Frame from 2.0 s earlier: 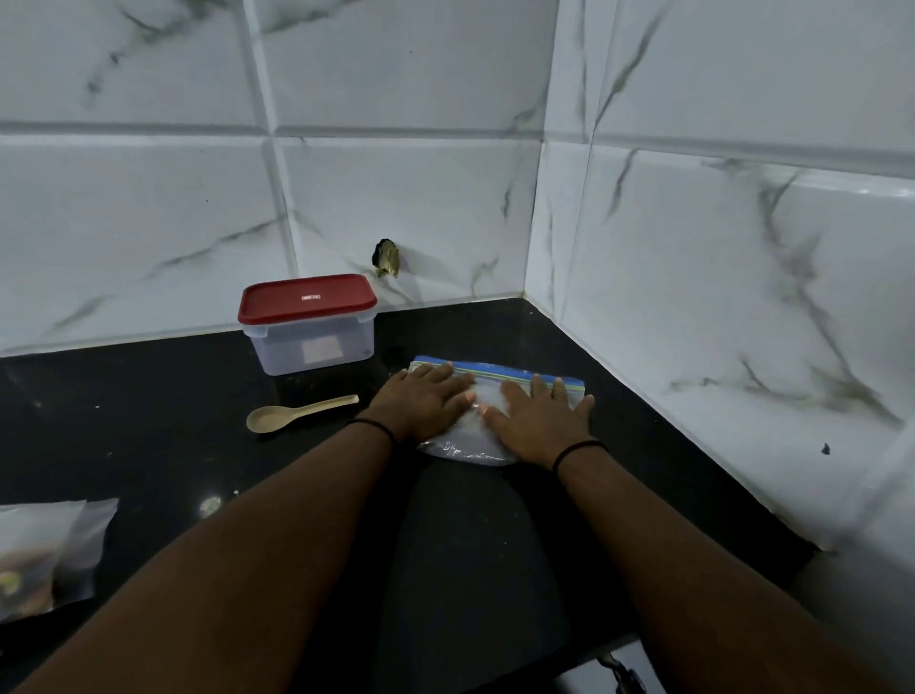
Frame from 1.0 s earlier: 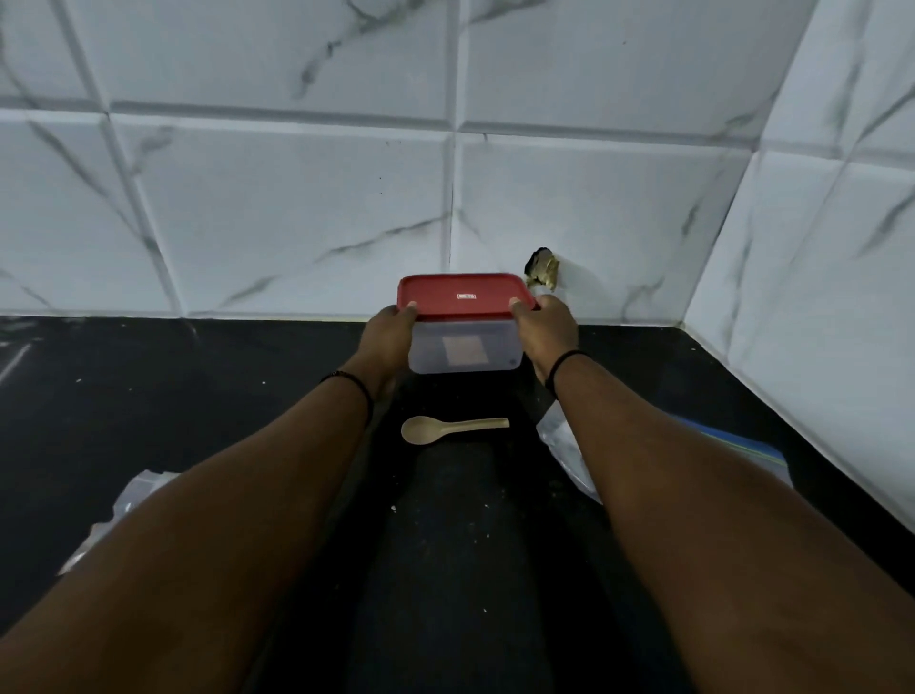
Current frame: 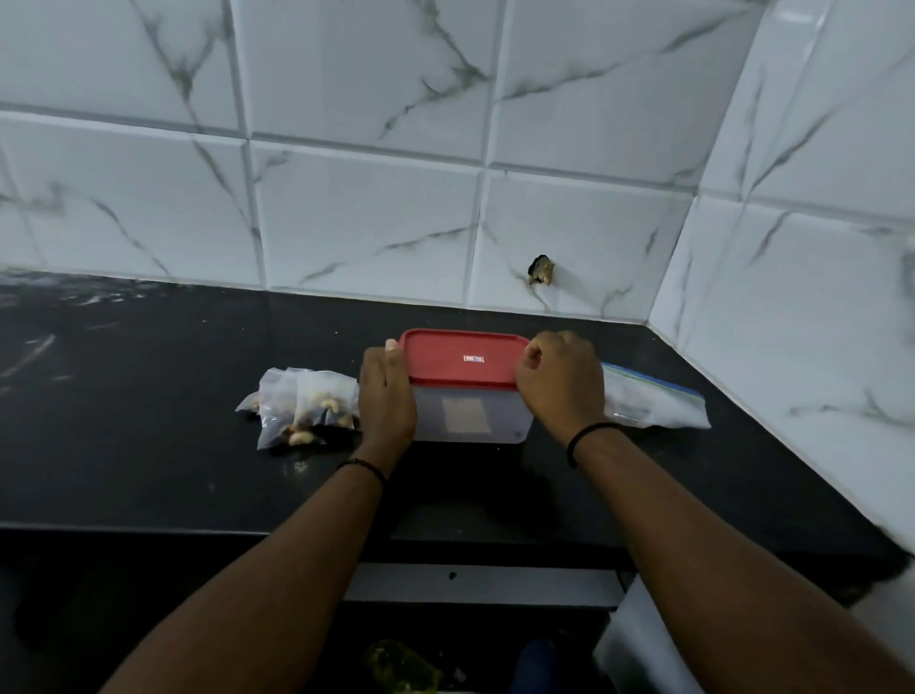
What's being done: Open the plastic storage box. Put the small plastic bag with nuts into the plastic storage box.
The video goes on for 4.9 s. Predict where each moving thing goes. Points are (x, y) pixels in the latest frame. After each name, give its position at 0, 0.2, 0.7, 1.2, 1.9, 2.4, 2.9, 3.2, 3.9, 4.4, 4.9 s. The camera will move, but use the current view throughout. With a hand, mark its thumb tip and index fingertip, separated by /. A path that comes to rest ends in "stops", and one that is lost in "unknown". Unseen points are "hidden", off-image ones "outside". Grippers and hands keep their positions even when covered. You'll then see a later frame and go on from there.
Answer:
clear plastic storage box: (466, 406) (454, 415) (465, 402) (462, 401) (473, 389) (477, 385) (472, 380) stops
red plastic lid: (467, 358) (470, 354) (474, 355) (475, 353) (497, 262) (551, 295) (473, 331) (462, 337) (446, 346) stops
bunch of small nut bags: (310, 406) (310, 406) (310, 406) (310, 406) (310, 406) (310, 406) (310, 406) (310, 406) (310, 406) (294, 409) (345, 407)
left hand: (388, 341)/(402, 367) (385, 353)/(401, 342) (387, 356)/(396, 340) (402, 350)/(403, 344) (409, 367)/(403, 340) (415, 331)/(396, 331) (401, 352)/(394, 369) (409, 343)/(396, 370) (316, 305)/(315, 329) (269, 376)/(253, 403) (349, 288)/(348, 302)
right hand: (529, 358)/(529, 363) (425, 380)/(426, 350) (412, 370)/(423, 367) (413, 343)/(423, 344) (529, 229)/(534, 242) (596, 264)/(598, 264) (512, 318)/(499, 307) (506, 330)/(506, 333) (442, 258)/(443, 260) (323, 389)/(331, 396) (397, 301)/(387, 304)

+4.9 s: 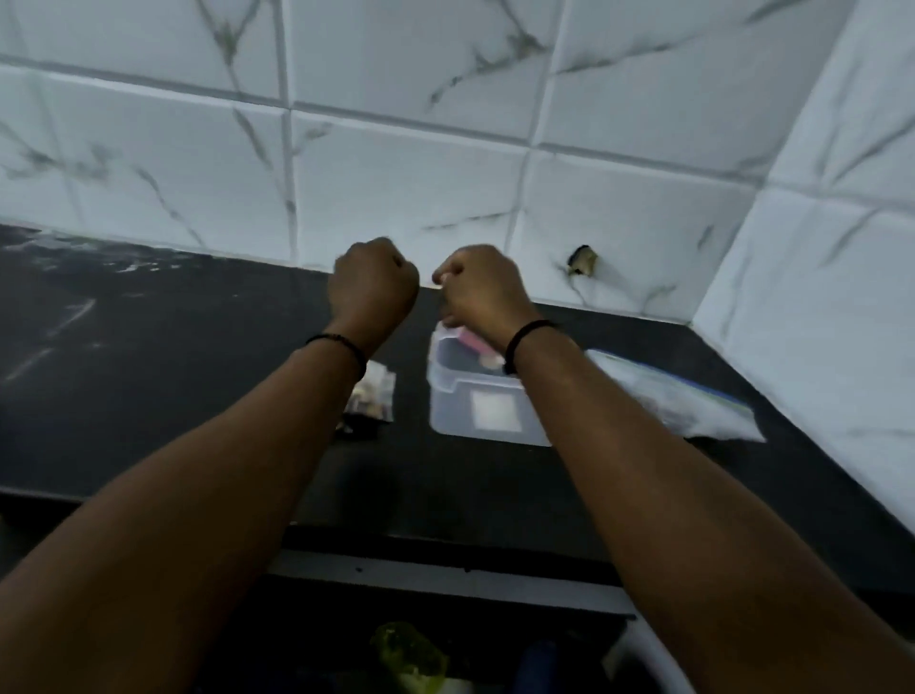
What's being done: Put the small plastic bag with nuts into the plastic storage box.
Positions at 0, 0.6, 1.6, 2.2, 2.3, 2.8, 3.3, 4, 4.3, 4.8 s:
large zip bag with blue seal: (675, 399) (680, 400) (675, 418) (628, 318) (573, 318) (517, 336) (489, 322) (506, 351) (505, 353) (512, 384)
left hand: (400, 268)/(397, 282) (649, 330)/(637, 343) (647, 420)/(627, 392) (616, 315)/(593, 287) (571, 309)/(528, 291) (500, 345)/(485, 324) (480, 320)/(465, 309) (513, 295)/(481, 314) (472, 276)/(480, 263) (476, 314)/(483, 331)
right hand: (449, 285)/(437, 288) (641, 390)/(655, 416) (688, 432)/(698, 404) (647, 334)/(657, 309) (594, 330)/(614, 307) (543, 358)/(547, 336) (504, 329)/(506, 308) (538, 329)/(531, 331) (494, 338)/(485, 296) (486, 354)/(469, 354)

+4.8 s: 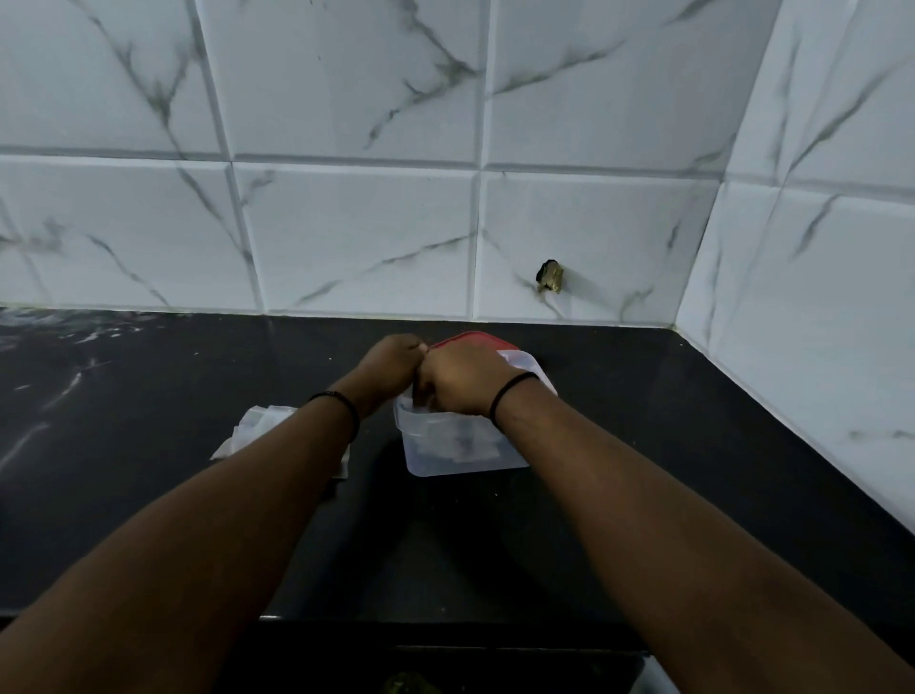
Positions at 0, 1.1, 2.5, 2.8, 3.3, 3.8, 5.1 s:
bunch of small nut bags: (272, 434) (272, 434) (264, 453) (269, 442) (268, 431) (247, 396) (478, 390)
left hand: (419, 354)/(428, 371) (435, 387)/(437, 389) (265, 432)/(239, 447) (250, 428)/(224, 446) (251, 406)/(228, 423) (231, 367)/(217, 381) (442, 360)/(440, 339)
right hand: (429, 397)/(412, 398) (512, 388)/(485, 386) (272, 454)/(313, 431) (288, 423)/(297, 413) (281, 415)/(304, 404) (263, 380)/(272, 377) (499, 360)/(489, 347)

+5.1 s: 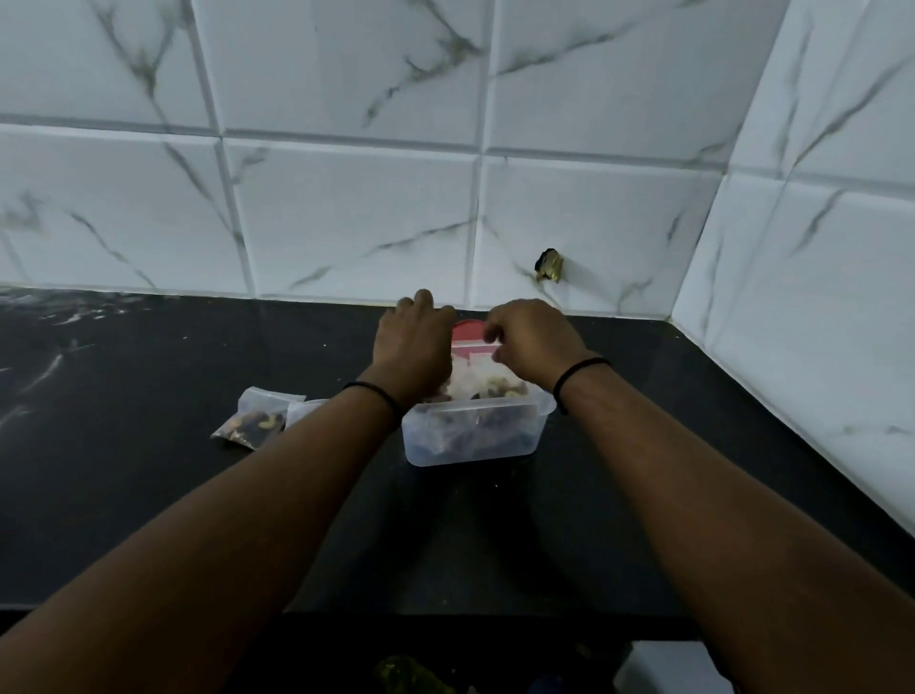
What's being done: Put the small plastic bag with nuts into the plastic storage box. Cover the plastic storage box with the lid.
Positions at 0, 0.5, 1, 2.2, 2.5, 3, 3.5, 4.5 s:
red plastic lid: (470, 336) (470, 336) (470, 336) (470, 336) (470, 336) (470, 336) (460, 345) (475, 267)
bunch of small nut bags: (479, 381) (462, 401) stops
small clear bag of nuts: (256, 418) (256, 418) (241, 421) (435, 387) (439, 396) (434, 388) stops
small clear bag of nuts: (305, 412) (305, 412) (301, 430) (489, 369) (476, 380) (493, 379) stops
left hand: (440, 350)/(438, 328) (298, 323)/(294, 331) (255, 419)/(231, 432) (419, 364)/(423, 335) (450, 390)/(452, 376) (445, 346)/(435, 350) (401, 318)/(394, 345) (398, 271)/(415, 255)
right hand: (499, 350)/(489, 337) (357, 334)/(352, 344) (295, 430)/(318, 418) (484, 357)/(506, 324) (478, 380)/(469, 360) (492, 333)/(495, 343) (517, 336)/(521, 343) (548, 273)/(529, 274)

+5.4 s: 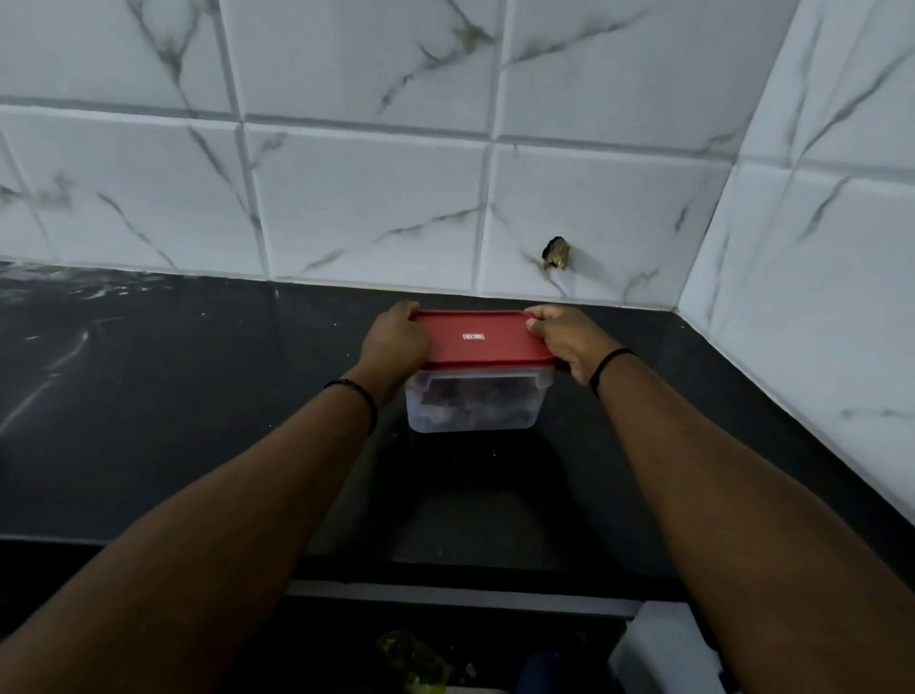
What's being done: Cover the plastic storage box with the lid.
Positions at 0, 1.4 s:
left hand: (413, 328)/(415, 305) (429, 307)/(426, 334)
right hand: (529, 323)/(519, 318) (517, 320)/(517, 340)

